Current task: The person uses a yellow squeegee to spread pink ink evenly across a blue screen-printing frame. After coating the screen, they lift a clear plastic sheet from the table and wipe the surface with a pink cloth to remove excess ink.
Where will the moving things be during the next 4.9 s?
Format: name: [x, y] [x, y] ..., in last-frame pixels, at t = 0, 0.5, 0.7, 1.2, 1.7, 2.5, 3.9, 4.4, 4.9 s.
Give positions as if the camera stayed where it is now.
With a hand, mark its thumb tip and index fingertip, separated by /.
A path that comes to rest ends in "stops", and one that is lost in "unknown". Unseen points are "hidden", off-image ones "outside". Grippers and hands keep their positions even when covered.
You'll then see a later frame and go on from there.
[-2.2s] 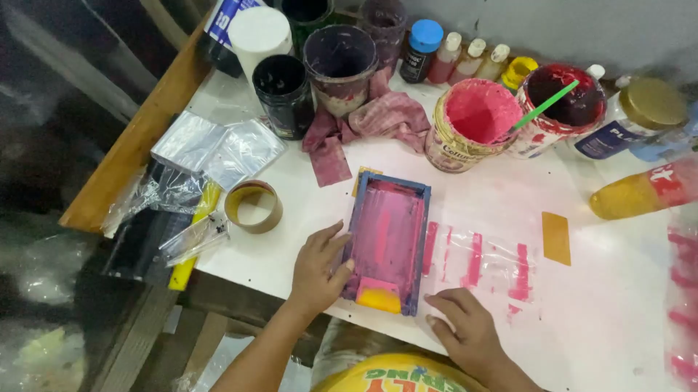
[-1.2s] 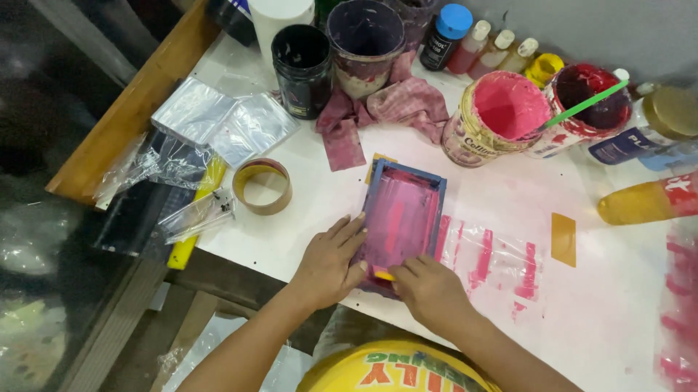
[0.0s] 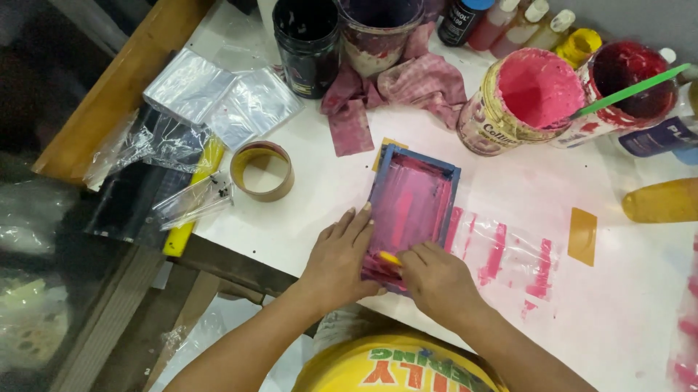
small yellow squeegee: [392, 259] [400, 240] [392, 252] [390, 264] [430, 189] [415, 181] [429, 190] [399, 228] [390, 267]
right hand: [404, 263]/[402, 262] [409, 246]/[411, 244] [400, 258]/[401, 258] [401, 268]/[400, 264] [440, 198]/[440, 192] [419, 193]/[426, 196] [437, 200]/[437, 196] [410, 235]/[406, 231] [404, 269]/[399, 266]

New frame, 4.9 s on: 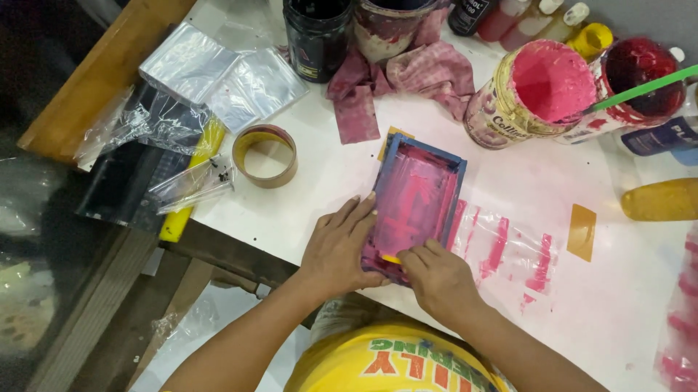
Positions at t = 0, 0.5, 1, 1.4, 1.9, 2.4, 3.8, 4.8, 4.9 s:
small yellow squeegee: [393, 259] [393, 259] [400, 255] [437, 181] [421, 174] [425, 181] [427, 169] [403, 246] [413, 230]
right hand: [407, 261]/[402, 258] [403, 266]/[408, 264] [409, 256]/[406, 255] [444, 193]/[446, 188] [434, 185]/[434, 183] [439, 182]/[438, 184] [434, 177]/[437, 173] [417, 251]/[413, 251] [425, 236]/[423, 234]

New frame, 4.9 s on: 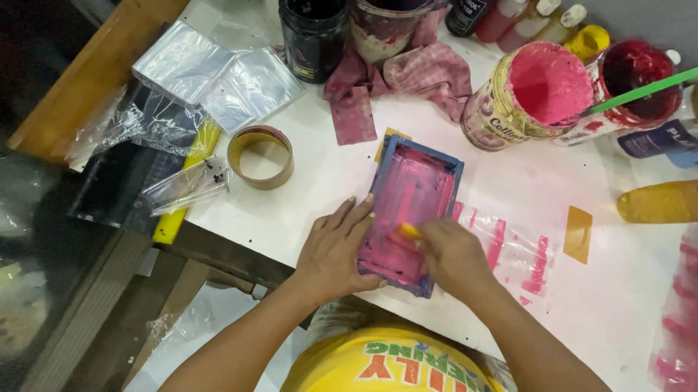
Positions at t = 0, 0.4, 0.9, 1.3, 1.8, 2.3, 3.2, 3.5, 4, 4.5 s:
small yellow squeegee: [409, 232] [430, 175] [416, 172] [421, 178] [416, 170] [395, 246] [417, 177] [414, 180] [429, 169] [421, 164]
right hand: [420, 238]/[418, 236] [433, 182]/[439, 181] [419, 184]/[425, 184] [429, 185]/[431, 185] [426, 171]/[425, 175] [409, 253]/[402, 251] [418, 185]/[424, 186] [418, 186]/[423, 187] [434, 178]/[437, 173] [431, 167]/[428, 167]

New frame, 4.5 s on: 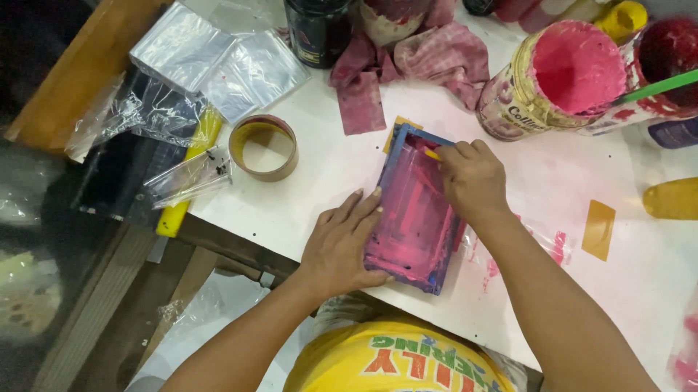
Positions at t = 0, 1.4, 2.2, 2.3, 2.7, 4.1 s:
small yellow squeegee: [432, 155] [439, 168] [439, 161] [443, 161] [439, 164] [436, 191]
right hand: [442, 158]/[440, 158] [437, 179]/[444, 175] [439, 171]/[446, 172] [438, 172]/[449, 171] [440, 172]/[444, 172] [439, 200]/[440, 193]

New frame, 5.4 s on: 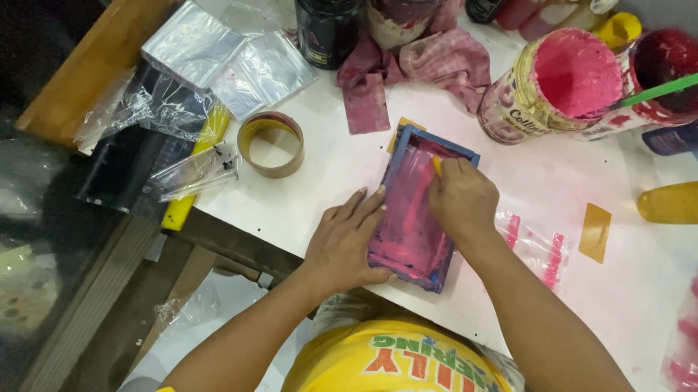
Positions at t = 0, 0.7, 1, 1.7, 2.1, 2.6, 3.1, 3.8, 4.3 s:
small yellow squeegee: [437, 167] [434, 163] [418, 205] [408, 243] [443, 162] [438, 166] [436, 165] [442, 164] [441, 160]
left hand: [391, 275]/[384, 209] [394, 275]/[383, 208] [394, 273]/[384, 208] [393, 274]/[386, 210] [392, 275]/[384, 209] [402, 270]/[383, 212] [392, 248]/[394, 184] [380, 272]/[398, 186] [373, 260]/[398, 188]
right hand: [439, 178]/[444, 179] [440, 167]/[439, 163] [426, 210]/[423, 211] [413, 248]/[416, 246] [443, 169]/[448, 168] [437, 173]/[444, 175] [436, 177]/[443, 176] [439, 165]/[448, 174] [444, 167]/[450, 169]

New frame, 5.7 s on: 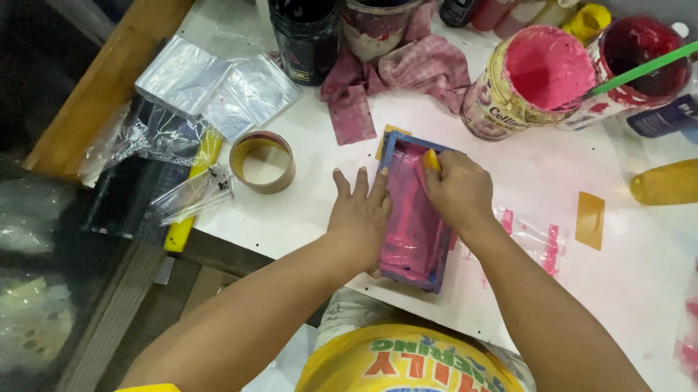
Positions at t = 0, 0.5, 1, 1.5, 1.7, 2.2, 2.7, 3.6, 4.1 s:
left hand: [371, 274]/[386, 196] [375, 277]/[387, 196] [378, 275]/[387, 193] [382, 259]/[389, 180] [381, 273]/[387, 181] [416, 267]/[372, 192] [401, 292]/[370, 207] [390, 280]/[375, 204] [392, 284]/[379, 209]
right hand: [432, 170]/[437, 170] [423, 175]/[427, 173] [422, 177]/[432, 178] [421, 178]/[429, 180] [422, 178]/[432, 180] [423, 181]/[430, 180] [423, 177]/[432, 178] [422, 181]/[431, 179] [434, 170]/[434, 164]

